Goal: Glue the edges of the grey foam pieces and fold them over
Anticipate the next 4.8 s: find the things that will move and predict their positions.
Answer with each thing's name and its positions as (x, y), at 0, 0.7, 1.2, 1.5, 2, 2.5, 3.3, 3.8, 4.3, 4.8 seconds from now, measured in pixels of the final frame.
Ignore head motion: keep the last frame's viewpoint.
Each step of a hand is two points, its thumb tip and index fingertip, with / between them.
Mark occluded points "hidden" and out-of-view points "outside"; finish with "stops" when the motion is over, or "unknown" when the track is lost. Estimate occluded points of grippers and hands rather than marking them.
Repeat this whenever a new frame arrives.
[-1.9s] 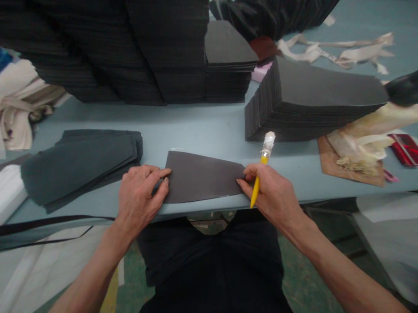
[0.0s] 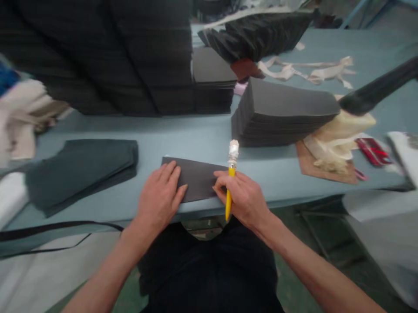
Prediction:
yellow-handled glue brush: (231, 180) (220, 180) (221, 178) (221, 178) (223, 177) (223, 176) (224, 174) (223, 176) (225, 178) (217, 181)
dark tapered fabric piece: (80, 170) (80, 170) (79, 162) (80, 164) (82, 163) (84, 163) (84, 163) (87, 156) (117, 171) (155, 189)
left hand: (184, 185)/(181, 169) (105, 177)/(100, 172) (114, 171)/(107, 164) (117, 170)/(109, 163) (115, 169)/(107, 161) (115, 168)/(106, 161) (112, 162)/(105, 160) (90, 158)/(93, 159) unknown
right hand: (219, 184)/(217, 190) (207, 185)/(210, 190) (206, 185)/(211, 188) (207, 185)/(211, 187) (209, 184)/(210, 186) (210, 183)/(210, 183) (211, 183)/(210, 183) (211, 183)/(210, 185) (213, 184)/(212, 189) (188, 186)/(206, 183)

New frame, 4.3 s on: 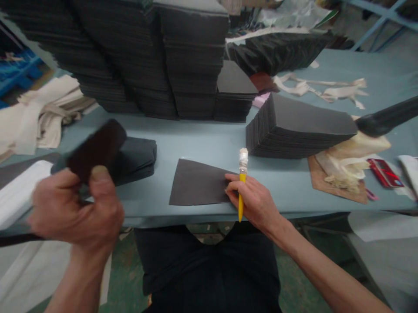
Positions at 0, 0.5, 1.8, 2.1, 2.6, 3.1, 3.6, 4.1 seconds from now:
yellow-handled glue brush: (242, 183) (239, 186) (259, 180) (265, 181) (266, 182) (266, 181) (268, 176) (269, 177)
dark tapered fabric piece: (143, 167) (180, 188) (207, 182) (212, 182) (213, 181) stops
right hand: (230, 188)/(228, 193) (211, 188)/(226, 186) (244, 185)/(246, 187) (249, 185)/(251, 187) (250, 184)/(252, 187) (249, 184)/(252, 186) (250, 180)/(253, 182) (250, 182)/(254, 183)

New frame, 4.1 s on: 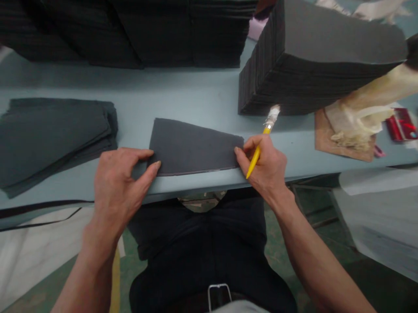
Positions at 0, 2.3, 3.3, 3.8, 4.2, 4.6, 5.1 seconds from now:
yellow-handled glue brush: (262, 142) outside hidden hidden outside outside outside
dark tapered fabric piece: (193, 149) (188, 136) stops
left hand: (158, 163)/(153, 155) (200, 138)/(204, 108) (332, 16)/(321, 39) (323, 60)/(306, 65) (315, 68)/(306, 65) (315, 67)/(307, 65) (307, 67)/(306, 63)
right hand: (239, 150)/(244, 150) (405, 156)/(399, 154) unknown

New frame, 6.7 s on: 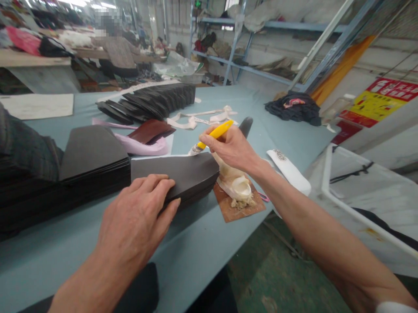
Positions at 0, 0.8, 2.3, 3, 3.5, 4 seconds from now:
yellow-handled glue brush: (210, 138) (246, 139) (196, 194) (237, 163) (256, 155) (271, 186)
left hand: (172, 197)/(173, 187) (160, 184)/(168, 182) (152, 177)/(166, 174) (153, 175)/(166, 174) (157, 179)/(167, 177) (159, 204)/(166, 182)
right hand: (193, 135)/(201, 145) (218, 137)/(225, 148) (168, 203)/(187, 193) (219, 165)/(226, 166) (237, 156)/(246, 160) (257, 181)/(256, 185)

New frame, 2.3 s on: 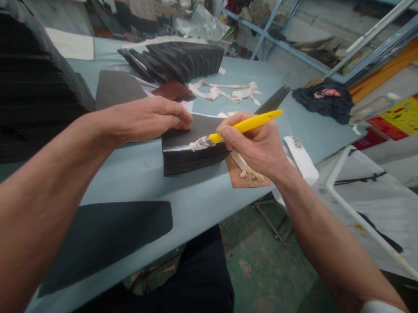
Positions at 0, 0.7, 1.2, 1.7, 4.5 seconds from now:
yellow-handled glue brush: (234, 130) (270, 120) (290, 116) (300, 143) (218, 280)
grey tapered foam piece: (195, 130) (195, 130) (195, 130) (200, 129) (92, 274)
left hand: (181, 123)/(190, 128) (181, 122)/(189, 129) (185, 126)/(190, 131) (183, 151)/(188, 136) unknown
right hand: (215, 126)/(219, 136) (255, 115)/(254, 125) (272, 112)/(275, 123) (292, 132)/(281, 145) (184, 249)/(159, 268)

